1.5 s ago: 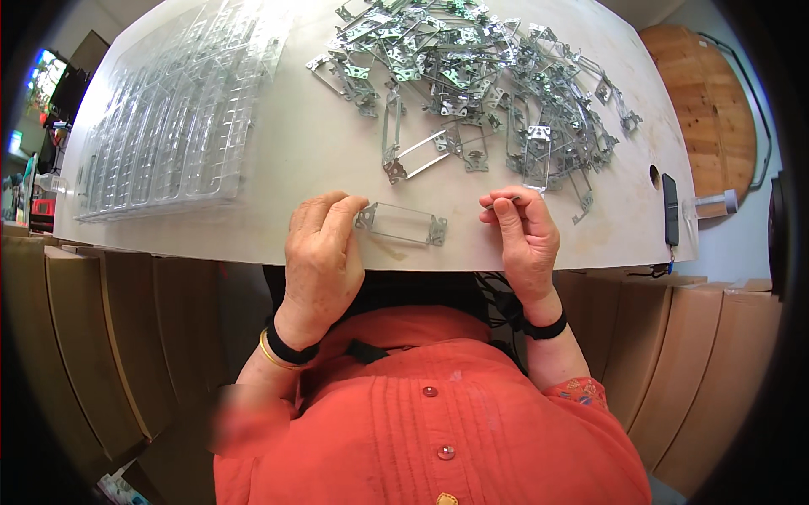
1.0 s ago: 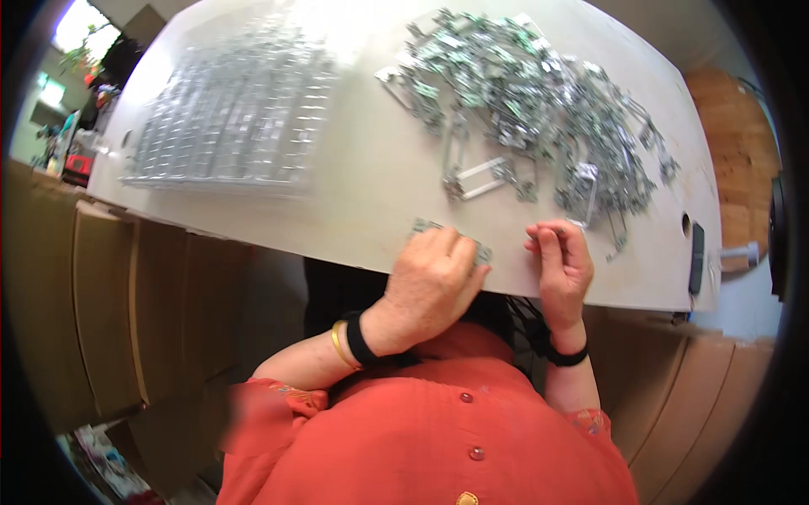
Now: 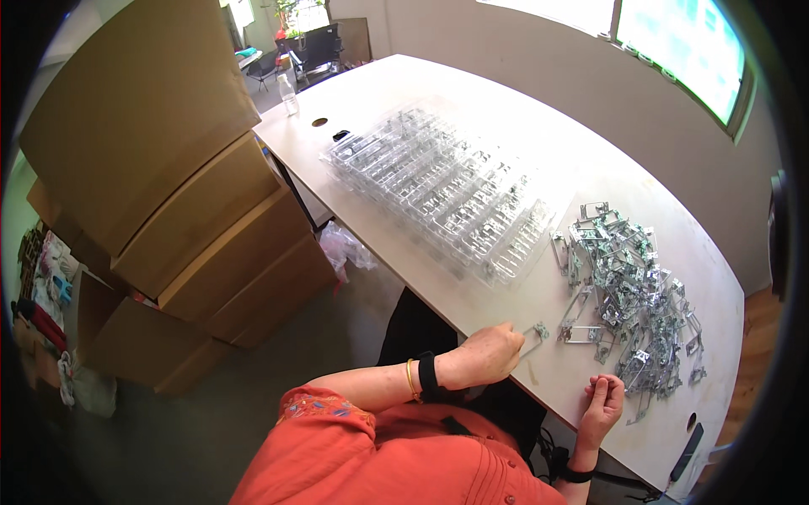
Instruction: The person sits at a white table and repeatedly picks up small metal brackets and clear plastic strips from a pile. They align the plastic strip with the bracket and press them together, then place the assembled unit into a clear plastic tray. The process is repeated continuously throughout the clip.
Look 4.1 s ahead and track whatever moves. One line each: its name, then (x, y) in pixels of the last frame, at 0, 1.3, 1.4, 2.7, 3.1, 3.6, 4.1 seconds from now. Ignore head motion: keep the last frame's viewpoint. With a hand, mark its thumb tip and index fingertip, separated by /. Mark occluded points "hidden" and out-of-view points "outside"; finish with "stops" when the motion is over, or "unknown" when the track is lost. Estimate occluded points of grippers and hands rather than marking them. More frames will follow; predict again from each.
rectangular metal bracket: (530, 341) (392, 96) (393, 97) (419, 122) (420, 124) (421, 122) (426, 112)
left hand: (518, 352)/(507, 352) (384, 103)/(381, 106) (385, 104)/(383, 107) (405, 123)/(404, 126) (405, 125)/(403, 127) (405, 125)/(403, 131) (415, 108)/(417, 107)

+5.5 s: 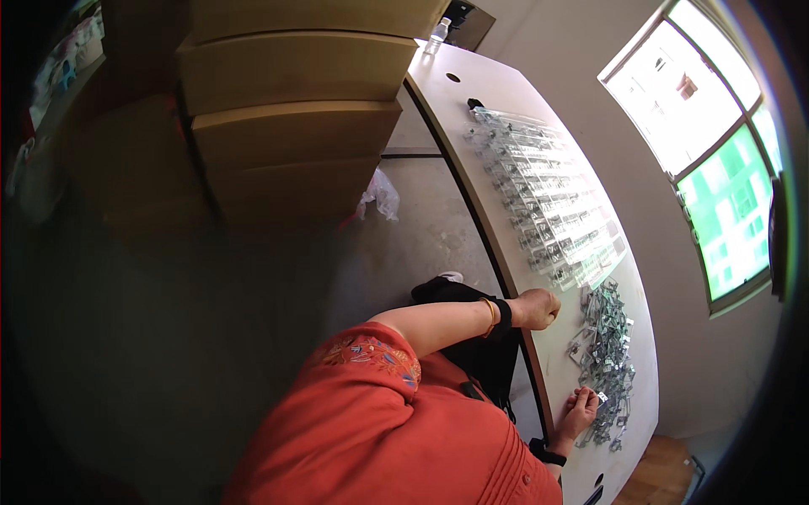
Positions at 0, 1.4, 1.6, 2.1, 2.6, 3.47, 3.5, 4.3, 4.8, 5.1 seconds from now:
rectangular metal bracket: (578, 357) (578, 357) (578, 357) (578, 357) (578, 357) (579, 356) (578, 356) (571, 359) (563, 370) (557, 374)
left hand: (548, 316)/(549, 318) (544, 341)/(525, 334) (544, 358)/(523, 349) (541, 394)/(524, 383) (540, 390)/(525, 380) (551, 367)/(570, 350) (551, 368)/(573, 348) (555, 352)/(557, 347) (544, 359)/(545, 356) (540, 363)/(537, 361)
right hand: (587, 388)/(582, 389) (573, 401)/(569, 401) (567, 414)/(564, 414) (558, 425)/(560, 424) (549, 425)/(554, 422) (553, 424)/(559, 421) (554, 424)/(559, 421) (555, 417)/(560, 414) stops

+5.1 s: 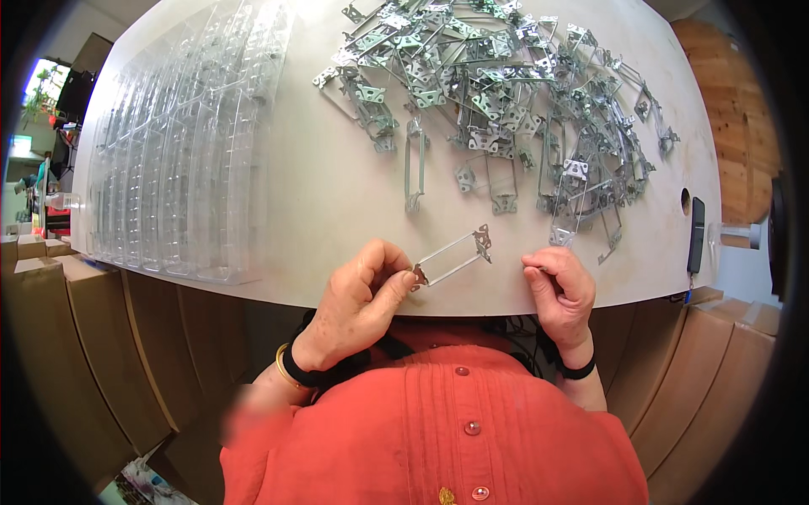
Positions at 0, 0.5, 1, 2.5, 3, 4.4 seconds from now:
thin metal pin tool: hidden (521, 264) (521, 258) (510, 257) (504, 247) (502, 249)
left hand: (408, 278)/(405, 273) (392, 264)/(398, 261) (394, 290)/(409, 283) (412, 293)/(416, 271) (417, 294)/(418, 265) unknown
right hand: (528, 269)/(529, 261) (515, 268)/(515, 256) (512, 262)/(517, 247) (501, 261)/(505, 245) (494, 253)/(500, 240) (492, 253)/(498, 242)

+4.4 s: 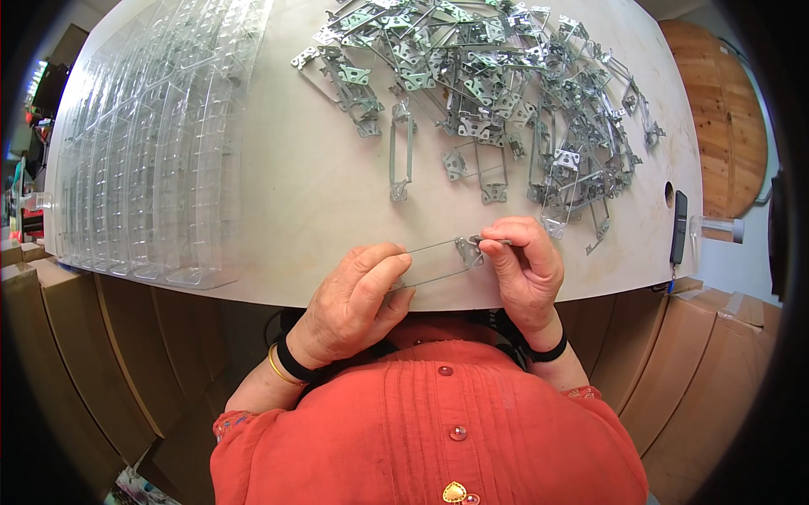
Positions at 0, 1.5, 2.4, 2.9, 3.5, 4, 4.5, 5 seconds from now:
right hand: (481, 244)/(488, 233) (481, 247)/(487, 238) (480, 249)/(487, 241) (479, 251)/(487, 243) (477, 250)/(486, 241) (474, 253)/(488, 246) (483, 252)/(493, 244) (475, 261)/(481, 259)

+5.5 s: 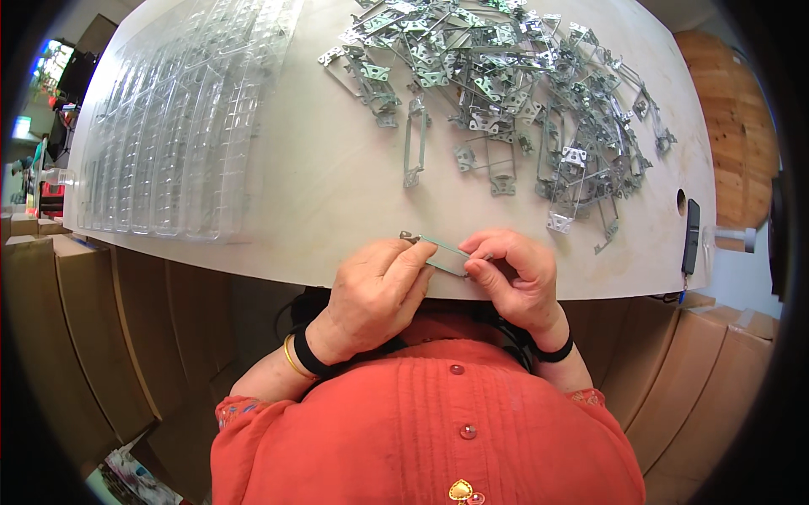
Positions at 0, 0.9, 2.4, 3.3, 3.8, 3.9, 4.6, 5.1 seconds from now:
rectangular metal bracket: (444, 256) (429, 235) (439, 239) stops
left hand: (425, 267)/(432, 249) (428, 264)/(412, 233) (426, 260)/(436, 219) stops
right hand: (469, 263)/(476, 260) (453, 292)/(458, 282) (490, 248)/(490, 234) (485, 237)/(491, 226) stops

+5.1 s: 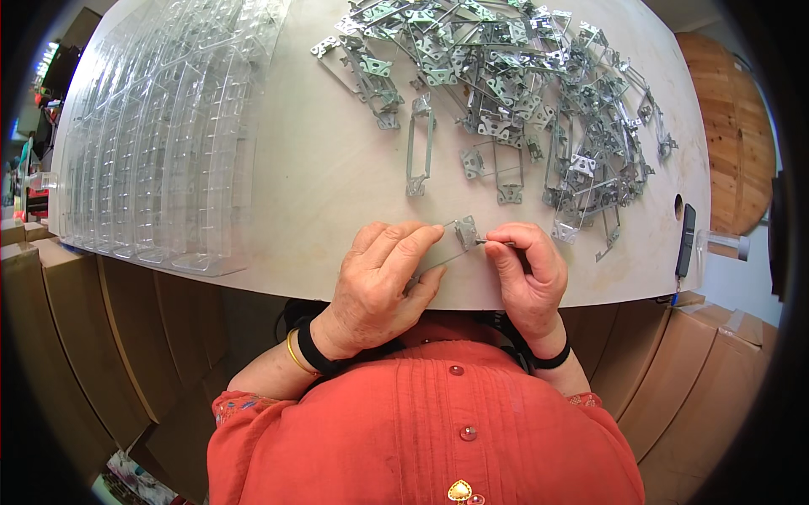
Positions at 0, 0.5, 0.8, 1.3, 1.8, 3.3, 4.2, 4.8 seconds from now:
left hand: (429, 266)/(440, 229) (429, 267)/(441, 230) (429, 267)/(440, 230) (431, 278)/(450, 239) (434, 282)/(452, 238) (436, 281)/(453, 236) (437, 279)/(453, 235) (445, 269)/(440, 255)
right hand: (488, 244)/(496, 234) (487, 244)/(494, 236) (483, 243)/(492, 233) (495, 239)/(498, 229) (487, 240)/(495, 232) (488, 239)/(495, 231) (497, 236)/(499, 226) (511, 241)/(511, 230)

